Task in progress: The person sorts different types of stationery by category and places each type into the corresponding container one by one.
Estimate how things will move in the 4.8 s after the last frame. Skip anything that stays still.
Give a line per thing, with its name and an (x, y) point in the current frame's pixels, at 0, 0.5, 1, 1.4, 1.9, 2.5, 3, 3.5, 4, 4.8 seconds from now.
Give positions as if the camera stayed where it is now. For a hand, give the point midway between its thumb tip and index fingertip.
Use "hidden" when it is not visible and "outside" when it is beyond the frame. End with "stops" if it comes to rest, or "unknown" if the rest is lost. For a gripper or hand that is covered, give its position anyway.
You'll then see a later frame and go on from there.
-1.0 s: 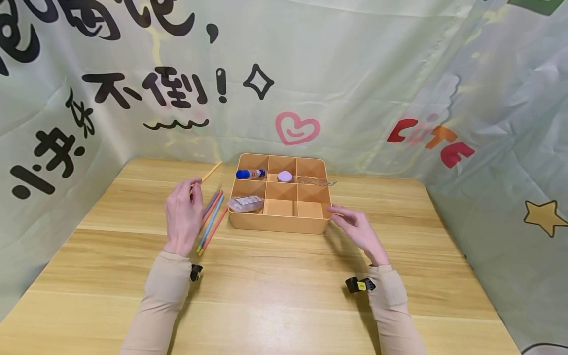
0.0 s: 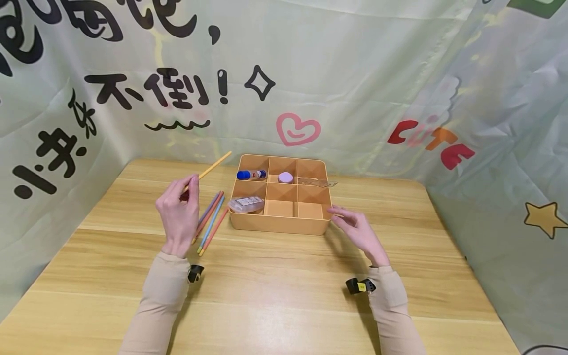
yellow pencil: (207, 171) (216, 173) (219, 178) (219, 178) (223, 181) (227, 186) stops
left hand: (200, 177) (209, 180) (215, 183) (216, 184) (221, 186) (227, 191) stops

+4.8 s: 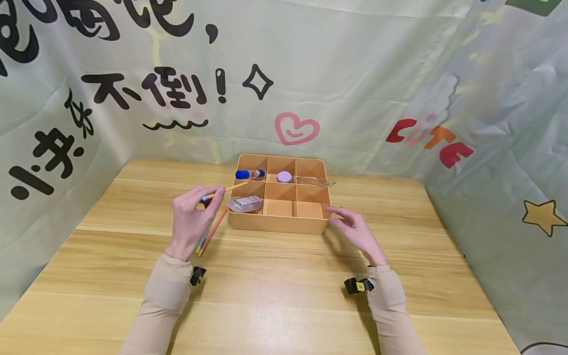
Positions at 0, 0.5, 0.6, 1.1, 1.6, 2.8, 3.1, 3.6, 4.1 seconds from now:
yellow pencil: (225, 190) (225, 195) (225, 195) (225, 196) (225, 195) (246, 201) (251, 201) (254, 201) (261, 202)
left hand: (227, 192) (226, 192) (226, 192) (226, 192) (226, 191) (246, 200) (252, 204) (256, 204) (262, 207)

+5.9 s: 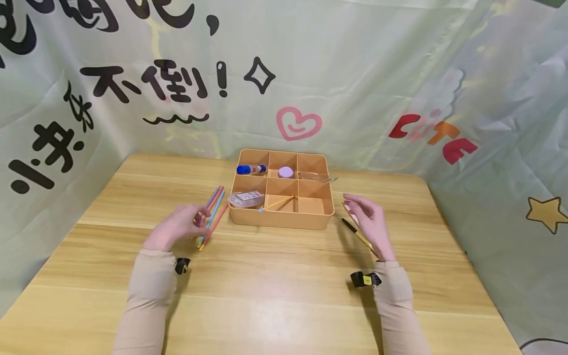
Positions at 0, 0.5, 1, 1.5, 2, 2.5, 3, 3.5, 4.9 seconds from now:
pink pencil: (215, 225) (215, 225) (215, 225) (215, 224) (211, 209) (205, 188) (216, 165) (236, 173) (250, 187)
left hand: (214, 226) (216, 239) (211, 241) (210, 240) (209, 221) (203, 200) (206, 182) (215, 177) (241, 193)
right hand: (353, 199) (349, 199) (346, 202) (346, 203) (344, 205) stops

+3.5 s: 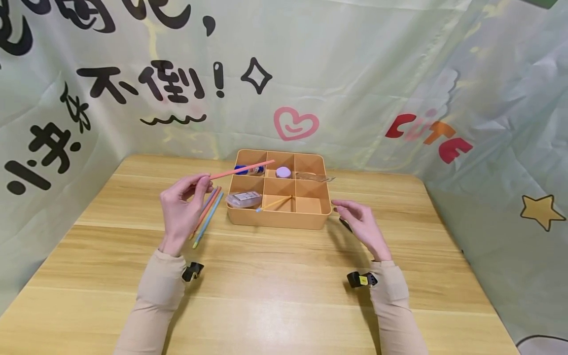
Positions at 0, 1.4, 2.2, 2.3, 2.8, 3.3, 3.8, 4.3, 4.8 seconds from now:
pink pencil: (233, 173) (247, 187) (258, 191) (257, 191) (258, 192) (266, 199) (275, 205) stops
left hand: (212, 177) (238, 193) (246, 198) (246, 198) (247, 200) (258, 204) (234, 200) (206, 216) (205, 237)

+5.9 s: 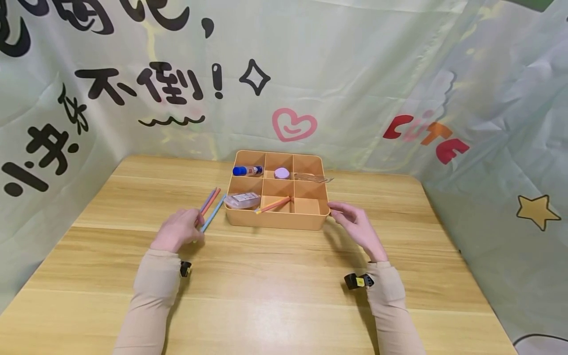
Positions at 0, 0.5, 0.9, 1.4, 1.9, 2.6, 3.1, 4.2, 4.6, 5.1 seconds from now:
light blue pencil: (210, 219) (209, 206) (205, 198) (206, 195) (207, 191) (201, 183) (195, 178) (203, 174) stops
left hand: (205, 235) (204, 214) (204, 200) (205, 197) (207, 196) (198, 185) stops

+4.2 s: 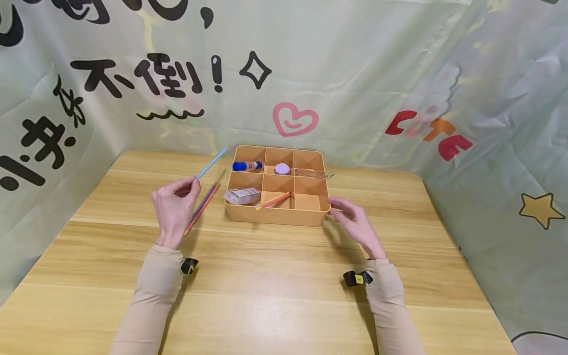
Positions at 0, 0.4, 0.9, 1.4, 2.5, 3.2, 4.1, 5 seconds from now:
light blue pencil: (202, 173) (203, 172) (203, 171) (212, 175) (223, 177) (223, 178) (219, 176) (217, 169)
left hand: (199, 179) (198, 177) (199, 178) (206, 181) (222, 187) (223, 188) (218, 184) (210, 182)

